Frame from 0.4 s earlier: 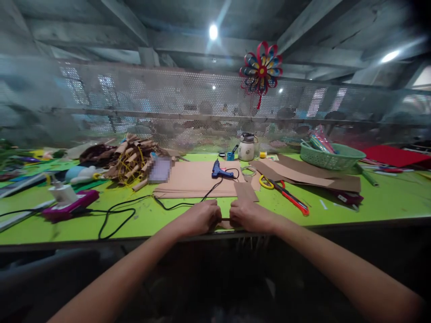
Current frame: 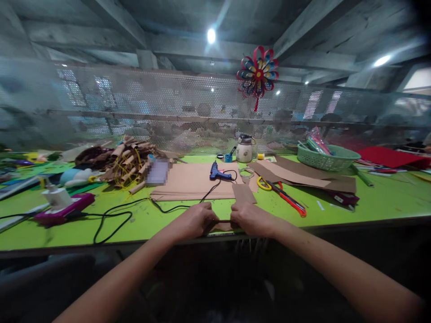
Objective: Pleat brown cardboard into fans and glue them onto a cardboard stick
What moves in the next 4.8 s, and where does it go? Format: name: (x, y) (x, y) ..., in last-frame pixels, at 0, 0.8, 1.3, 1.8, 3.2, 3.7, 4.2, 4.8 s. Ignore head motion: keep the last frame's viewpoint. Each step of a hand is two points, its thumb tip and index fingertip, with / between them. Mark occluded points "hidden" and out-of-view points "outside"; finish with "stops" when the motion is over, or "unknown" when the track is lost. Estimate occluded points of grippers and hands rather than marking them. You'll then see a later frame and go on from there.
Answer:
left hand: (213, 223)/(219, 227) (213, 227)/(212, 230) (213, 228)/(215, 229) (211, 227)/(217, 226) (212, 226)/(218, 227) (224, 218)/(221, 225) (220, 223)/(223, 222) (220, 225)/(218, 231)

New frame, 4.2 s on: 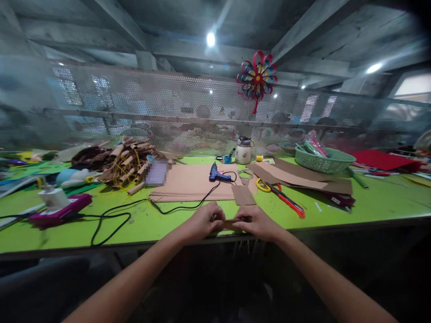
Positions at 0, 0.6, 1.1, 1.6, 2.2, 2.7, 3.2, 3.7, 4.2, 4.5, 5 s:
small pleated brown cardboard piece: (228, 225) (228, 227) (228, 224) (226, 226) (228, 229) (225, 229) (225, 226) (223, 226) (222, 216) (221, 226) (226, 224)
left hand: (220, 224)/(223, 223) (221, 226)/(219, 233) (222, 224)/(223, 227) (223, 225)/(226, 226) (226, 223)/(219, 232) (218, 222)/(214, 231) (215, 222)/(218, 226) (208, 220)/(212, 226) (209, 210)/(214, 212) (206, 226)/(212, 228) (221, 227)/(221, 232)
right hand: (234, 225)/(234, 226) (237, 224)/(235, 225) (236, 224)/(235, 226) (231, 224)/(233, 229) (231, 227)/(230, 227) (233, 228)/(235, 229) (234, 224)/(235, 227) (236, 224)/(236, 226) (234, 215)/(233, 216) (236, 222)/(230, 227) (231, 228)/(228, 231)

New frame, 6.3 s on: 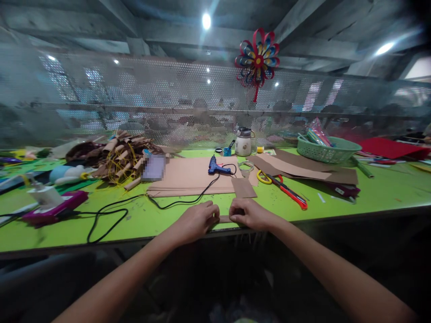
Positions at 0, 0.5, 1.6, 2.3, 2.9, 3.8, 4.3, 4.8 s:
left hand: (217, 218)/(216, 222) (216, 218)/(217, 223) (211, 222)/(226, 224) (208, 226)/(218, 225) (210, 226)/(210, 233) (199, 227)/(205, 232) (210, 222)/(210, 223) (206, 217)/(210, 225)
right hand: (233, 218)/(231, 219) (235, 215)/(234, 218) (232, 231)/(223, 224) (232, 233)/(220, 218) (239, 234)/(229, 220) (242, 235)/(236, 227) (235, 223)/(234, 227) (235, 214)/(234, 221)

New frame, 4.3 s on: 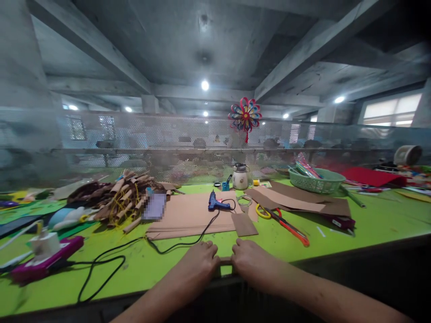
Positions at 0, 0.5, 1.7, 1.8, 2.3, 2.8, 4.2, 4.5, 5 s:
left hand: (214, 267)/(215, 268) (211, 260)/(215, 269) (223, 261)/(220, 269) (222, 261)/(219, 270) (212, 266)/(215, 273) (214, 276)/(217, 279) (228, 264)/(224, 265) (230, 263)/(228, 267) (227, 264)/(224, 268)
right hand: (241, 266)/(240, 272) (240, 255)/(239, 263) (233, 262)/(233, 267) (235, 262)/(235, 268) (247, 263)/(243, 269) (247, 268)/(244, 273) (234, 262)/(230, 262) (233, 262)/(232, 266) (234, 261)/(234, 267)

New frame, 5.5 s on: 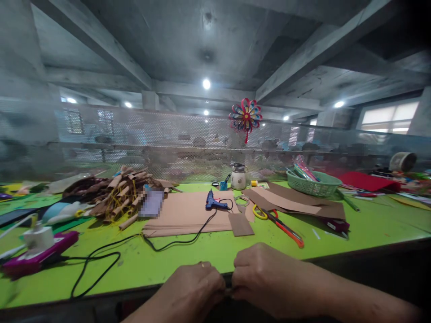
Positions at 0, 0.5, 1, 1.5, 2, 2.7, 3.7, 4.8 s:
small pleated brown cardboard piece: (228, 292) outside (239, 317) outside (220, 295) (220, 295) (223, 265) (224, 265)
left hand: (220, 294)/(221, 301) outside outside outside (221, 297)/(215, 315) (217, 303)/outside (209, 273)/(214, 275) (218, 265)/(219, 274)
right hand: (238, 295)/(243, 299) outside (256, 313)/(260, 321) outside (235, 260)/(238, 266) (232, 264)/(240, 272) (233, 264)/(229, 261) (230, 263)/(227, 272)

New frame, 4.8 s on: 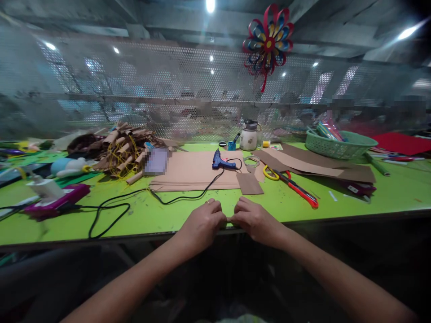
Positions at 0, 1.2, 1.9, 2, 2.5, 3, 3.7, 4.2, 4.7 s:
small pleated brown cardboard piece: (229, 220) (226, 201) (224, 214) (224, 214) (222, 216) stops
left hand: (223, 220)/(223, 227) (232, 204)/(228, 218) (220, 213)/(219, 220) (220, 213)/(221, 218) (217, 215)/(218, 222) (220, 214)/(219, 220) (220, 215)/(217, 220) (214, 214)/(211, 223) (210, 214)/(205, 222)
right hand: (235, 219)/(231, 226) (227, 217)/(223, 216) (229, 214)/(229, 220) (228, 214)/(230, 219) (225, 214)/(225, 218) (227, 214)/(227, 219) (224, 215)/(229, 219) (237, 216)/(237, 222) (240, 217)/(236, 221)

